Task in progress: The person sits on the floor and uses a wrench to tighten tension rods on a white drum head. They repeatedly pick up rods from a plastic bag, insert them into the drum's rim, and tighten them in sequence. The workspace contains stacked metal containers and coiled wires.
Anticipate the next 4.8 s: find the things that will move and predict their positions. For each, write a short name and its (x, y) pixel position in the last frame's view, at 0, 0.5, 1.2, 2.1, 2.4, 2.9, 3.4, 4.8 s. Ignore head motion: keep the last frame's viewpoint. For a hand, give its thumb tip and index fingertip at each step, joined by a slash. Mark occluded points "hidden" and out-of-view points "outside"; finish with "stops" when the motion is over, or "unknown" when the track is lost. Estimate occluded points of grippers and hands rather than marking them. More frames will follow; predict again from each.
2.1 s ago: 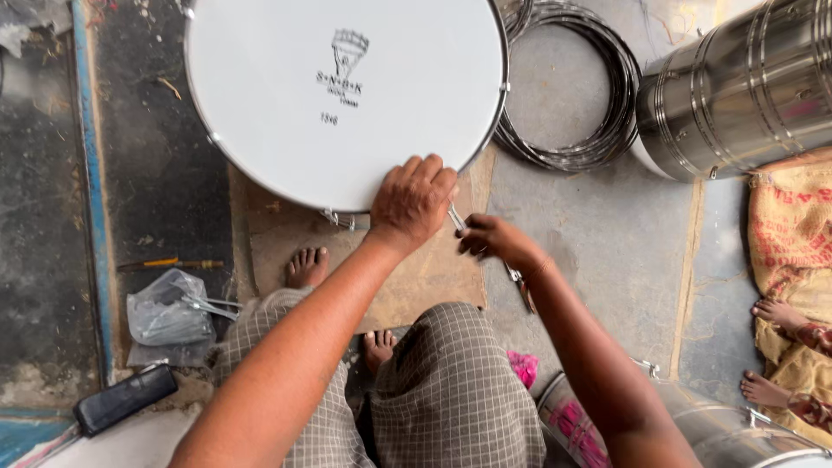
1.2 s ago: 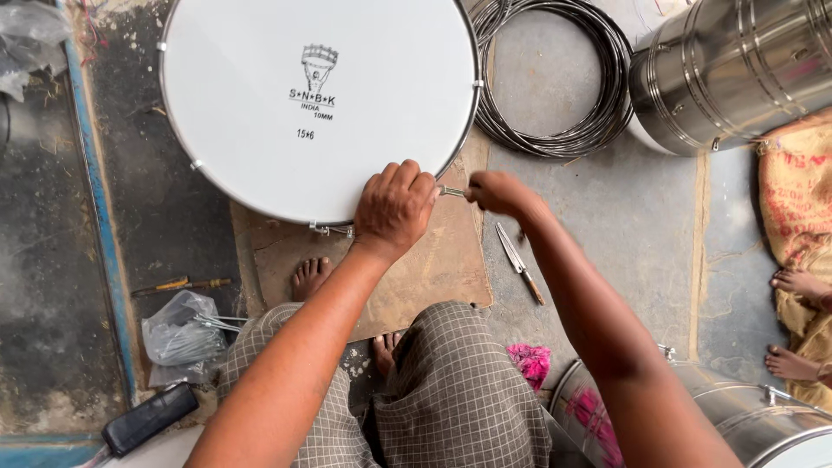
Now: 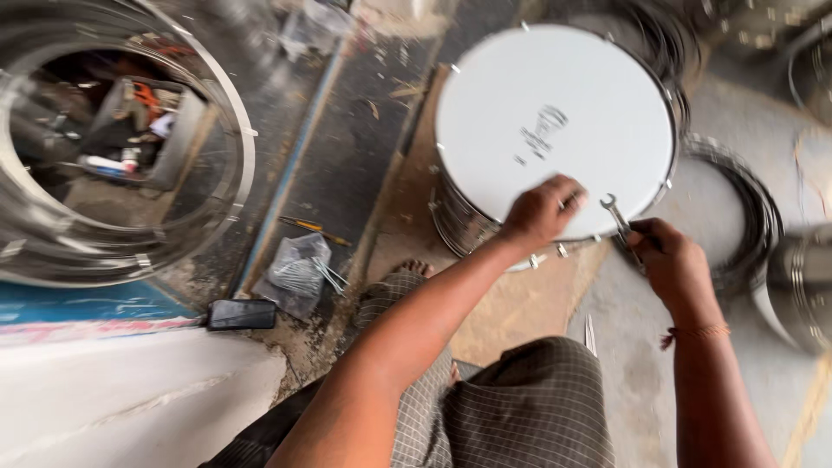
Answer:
silver open-ended wrench: (624, 231) (598, 210) (610, 199) stops
wide open steel drum shell: (110, 137) (110, 137) (146, 127) (217, 169) (278, 121) (545, 189) outside outside
left hand: (581, 198)/(579, 191) (130, 209)/(69, 193) (169, 216)/(116, 222) (163, 214)/(153, 228) (239, 207)/(221, 213) (417, 181)/(399, 164) (640, 282)/(635, 258) (734, 321)/(746, 311)
right hand: (634, 240)/(634, 234) (600, 227)/(610, 206) (320, 222)/(309, 202) (297, 169)/(318, 156) (312, 121)/(343, 123) outside outside (782, 450)/(796, 433)

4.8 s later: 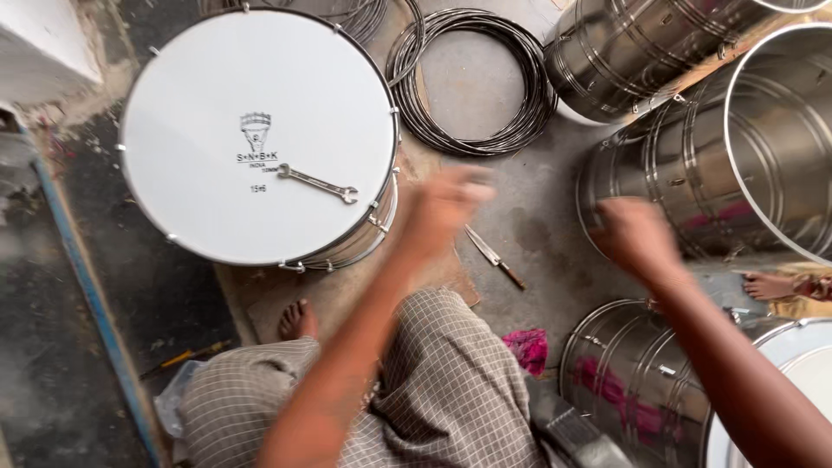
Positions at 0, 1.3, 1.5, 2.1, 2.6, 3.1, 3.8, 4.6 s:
steel drum with white printed head: (260, 140) (250, 151) (257, 151) (259, 150) (259, 148) (265, 150) (273, 165) (292, 148)
silver open-ended wrench: (317, 183) (373, 275) (376, 269) (409, 248) (373, 282) (391, 250) (462, 211) (420, 180)
left hand: (476, 201)/(479, 183) (407, 191)/(373, 141) (406, 197)/(374, 141) (404, 198)/(379, 144) (404, 197)/(379, 142) (404, 197)/(379, 143) (368, 210)/(307, 164) (239, 217)/(231, 221)
right hand: (600, 232)/(599, 212) (371, 258)/(368, 254) (367, 253)/(361, 255) (412, 254)/(418, 258) (369, 266)/(365, 256) (386, 253)/(383, 253) (457, 211)/(460, 214) (399, 183)/(418, 179)

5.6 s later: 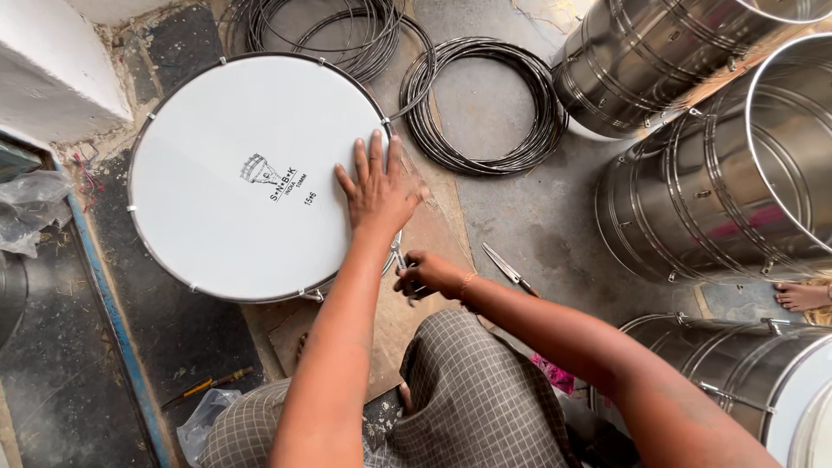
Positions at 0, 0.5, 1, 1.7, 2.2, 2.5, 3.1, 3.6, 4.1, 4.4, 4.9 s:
steel drum with white printed head: (264, 179) (296, 181) (277, 166) (263, 162) (252, 173) (250, 180) (237, 179) stops
silver open-ended wrench: (402, 266) (379, 290) (412, 214) (394, 243) (391, 244) (390, 248) (387, 256) (389, 254) (408, 292) (385, 276) (385, 283)
left hand: (428, 185)/(390, 135) (412, 202)/(383, 151) (421, 197)/(393, 150) (412, 190)/(387, 144) (407, 192)/(381, 147) (405, 194)/(379, 148) stops
right hand: (400, 273)/(401, 274) (375, 283)/(370, 282) (421, 227)/(411, 224) (382, 252)/(389, 232) (377, 250)/(381, 230) (377, 254)/(378, 230) (376, 255)/(373, 243) (379, 254)/(381, 237) (398, 282)/(403, 287) (370, 272)/(368, 275) (406, 230)/(416, 231)

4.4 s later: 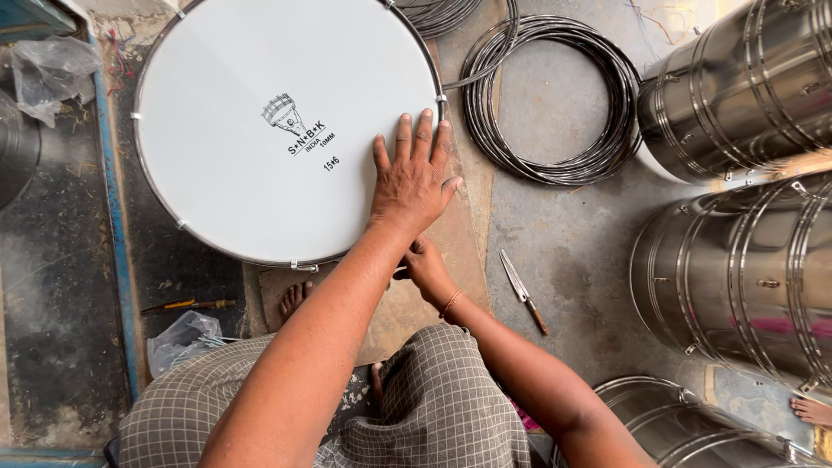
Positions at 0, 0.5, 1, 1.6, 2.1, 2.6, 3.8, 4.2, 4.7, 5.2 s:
steel drum with white printed head: (289, 124) (288, 123) (292, 123) (286, 119) (288, 120) (285, 120) (289, 118) (288, 121) (285, 112) (325, 126)
silver open-ended wrench: (410, 254) (407, 260) (405, 267) (434, 245) (442, 223) (423, 262) (406, 267) (463, 234) (541, 236) (443, 209)
left hand: (460, 181)/(443, 122) (459, 183)/(442, 122) (459, 181)/(444, 122) (455, 181)/(442, 120) (457, 183)/(442, 120) (457, 179)/(442, 118) (457, 182)/(443, 119) (463, 179)/(446, 118) (346, 262)/(312, 190) (243, 171)/(239, 176)
right hand: (396, 245)/(392, 246) (445, 210)/(454, 214) (395, 257)/(390, 250) (436, 254)/(438, 257) (428, 229)/(428, 235) (420, 270)/(419, 263) (400, 254)/(397, 252) (458, 235)/(472, 230) (533, 250)/(537, 256) (414, 214)/(427, 216)

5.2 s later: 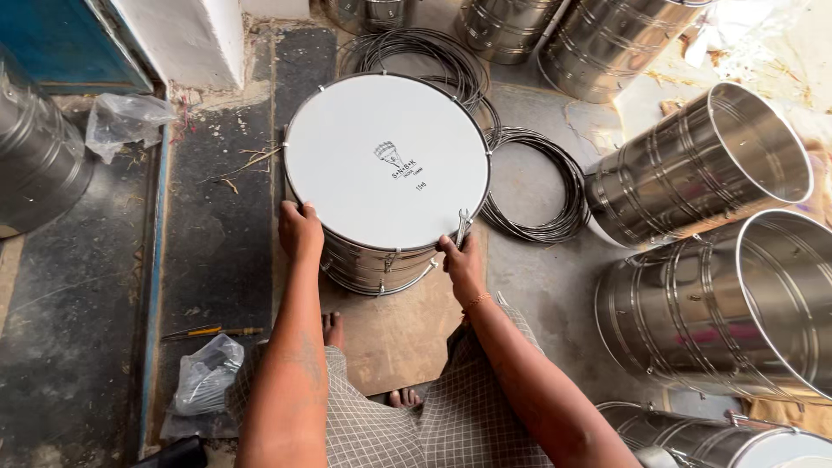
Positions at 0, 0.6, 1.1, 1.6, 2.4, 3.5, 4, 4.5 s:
steel drum with white printed head: (386, 169) (370, 173) (363, 148) (376, 143) (378, 145) (373, 144) stops
silver open-ended wrench: (462, 231) (485, 188) (444, 277) (433, 259) (419, 268) (430, 260) (452, 247) (412, 271)
left hand: (306, 203)/(298, 208) (394, 270)/(375, 281) (467, 189)/(449, 163) (469, 201)/(460, 152) (472, 201)/(463, 159) (467, 199)/(458, 164) stops
right hand: (442, 234)/(448, 239) (477, 199)/(485, 205) (442, 279)/(442, 283) (428, 258)/(425, 264) (422, 264)/(418, 264) (428, 262)/(423, 262) (452, 252)/(453, 258) (413, 258)/(406, 260)

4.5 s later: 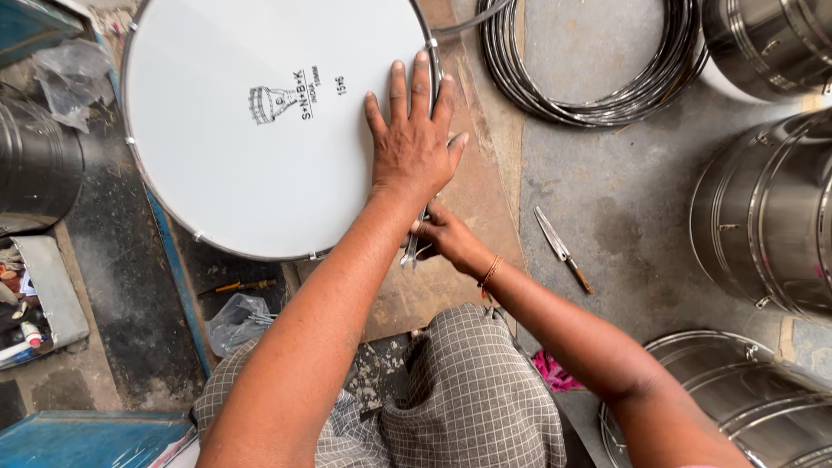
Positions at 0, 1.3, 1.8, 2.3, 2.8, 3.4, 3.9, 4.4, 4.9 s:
silver open-ended wrench: (415, 238) (422, 239) (425, 240) (427, 241) (424, 241) (420, 243) (472, 172) (414, 251) hidden
left hand: (465, 136)/(447, 78) (463, 137)/(448, 78) (457, 153)/(456, 89) (446, 146)/(454, 91) (448, 147)/(452, 91) (444, 140)/(451, 93) (448, 140)/(451, 92) (444, 143)/(448, 97) (455, 145)/(459, 95)
right hand: (412, 222)/(408, 220) (416, 230)/(417, 225) (463, 175)/(468, 178) (423, 238)/(426, 230) (464, 183)/(465, 184) (415, 229)/(413, 229) (469, 183)/(470, 182) (414, 229)/(411, 220) (475, 174)/(478, 179)

